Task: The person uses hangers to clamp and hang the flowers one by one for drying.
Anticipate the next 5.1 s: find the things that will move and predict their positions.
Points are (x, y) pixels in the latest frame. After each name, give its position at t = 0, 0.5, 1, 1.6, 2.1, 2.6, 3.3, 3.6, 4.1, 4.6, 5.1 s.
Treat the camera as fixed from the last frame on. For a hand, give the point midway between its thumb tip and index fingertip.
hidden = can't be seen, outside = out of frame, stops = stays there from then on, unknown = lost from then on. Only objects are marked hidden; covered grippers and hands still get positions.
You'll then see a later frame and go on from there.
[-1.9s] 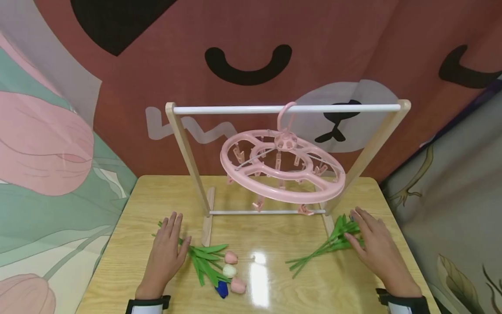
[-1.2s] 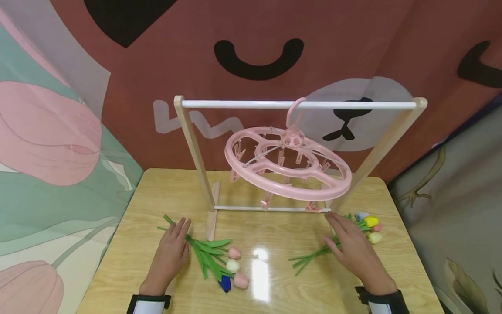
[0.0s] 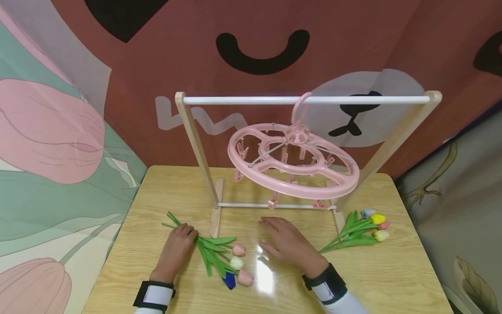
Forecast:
white tulip: (206, 244) (205, 242) (208, 226) (220, 221) (228, 210) (229, 206) (231, 204) (232, 204) (235, 202) (235, 198) (241, 193)
left hand: (194, 237) (191, 235) (197, 224) (210, 217) (216, 219) (240, 213) (245, 209) (246, 210) (250, 212) (253, 210) (262, 207)
right hand: (262, 233) (251, 237) (247, 236) (254, 232) (262, 229) (263, 228) (273, 217) (277, 202) (278, 201) (273, 200) (270, 199)

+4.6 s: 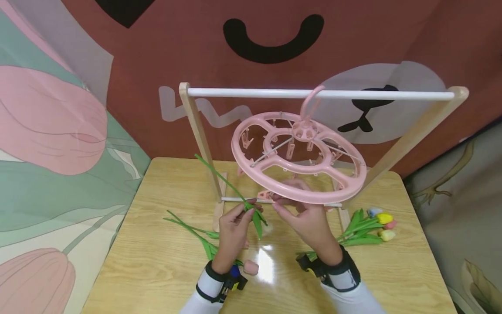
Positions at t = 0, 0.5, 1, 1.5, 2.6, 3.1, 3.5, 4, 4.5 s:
white tulip: (239, 196) (245, 192) (244, 193) (244, 194) (250, 195) stops
left hand: (257, 206) (267, 204) (268, 203) (267, 203) (241, 202) (212, 205) (198, 218) (196, 230) (194, 230)
right hand: (278, 197) (276, 197) (275, 196) (274, 196) (279, 199) (277, 215) (251, 230) (242, 229) (242, 232)

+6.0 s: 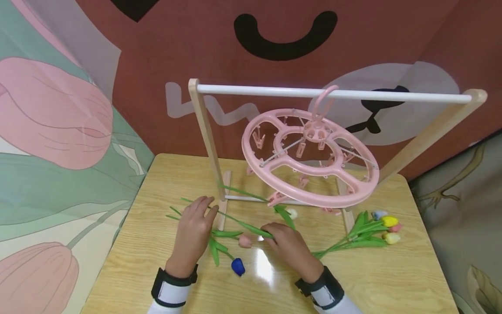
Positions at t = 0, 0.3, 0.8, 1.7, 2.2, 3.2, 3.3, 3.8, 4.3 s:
pink round clip hanger: (310, 153) (310, 153) (310, 153) (310, 153) (310, 153) (306, 154) (307, 154) (298, 154) (298, 153)
pink tulip: (233, 219) (237, 216) (243, 212) (238, 228) (248, 231) (273, 213) (275, 213) (269, 207) (264, 202)
left hand: (216, 211) (232, 220) (255, 220) (260, 227) (271, 230) (286, 224) (286, 223) (287, 219) (288, 216)
right hand: (263, 235) (264, 236) (263, 236) (299, 233) (335, 205) (316, 208) (313, 210) (296, 212) (293, 209)

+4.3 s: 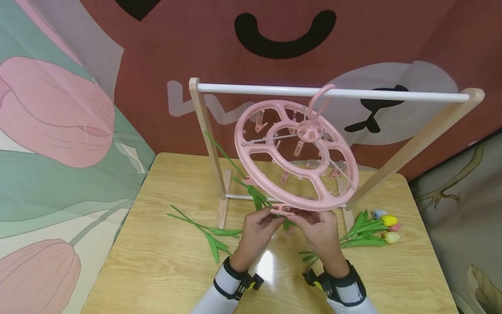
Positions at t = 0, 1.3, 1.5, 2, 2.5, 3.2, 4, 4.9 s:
pink tulip: (261, 198) (294, 212) stops
blue tulip: (209, 237) (209, 237) (209, 237) (209, 237) (209, 237) (207, 233) (220, 218) (237, 214)
left hand: (288, 215) (252, 224) (241, 223) (212, 223) (199, 225) (200, 226) (214, 218) (251, 223)
right hand: (292, 207) (299, 227) (290, 230) (263, 236) (249, 231) (247, 231) (257, 233) (262, 239)

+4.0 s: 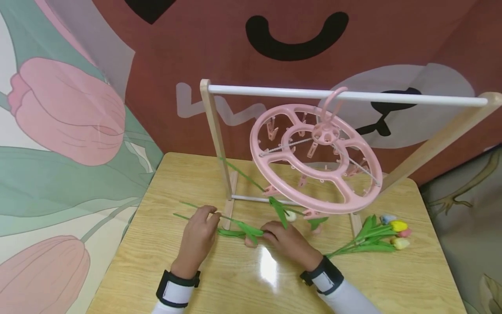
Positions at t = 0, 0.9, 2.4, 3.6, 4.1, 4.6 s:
blue tulip: (232, 221) (245, 218) (269, 238) (280, 230) (278, 219) (276, 212)
left hand: (220, 218) (257, 224) (280, 243) (293, 243) (294, 230) (295, 224)
right hand: (263, 235) (268, 241) (357, 201) (324, 223) (307, 220) (297, 218)

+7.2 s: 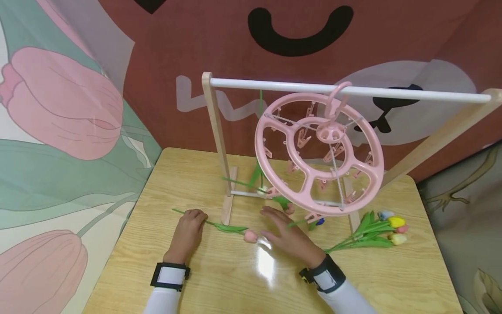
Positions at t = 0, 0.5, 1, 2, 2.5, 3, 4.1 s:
pink tulip: (217, 225) (220, 225) (237, 226) (263, 222) (268, 224) (273, 225) (293, 237)
left hand: (206, 220) (212, 223) (230, 226) (274, 231) (281, 234) (284, 239) (300, 254)
right hand: (263, 223) (261, 226) (265, 236) (285, 243) (294, 245) (350, 226) (349, 204)

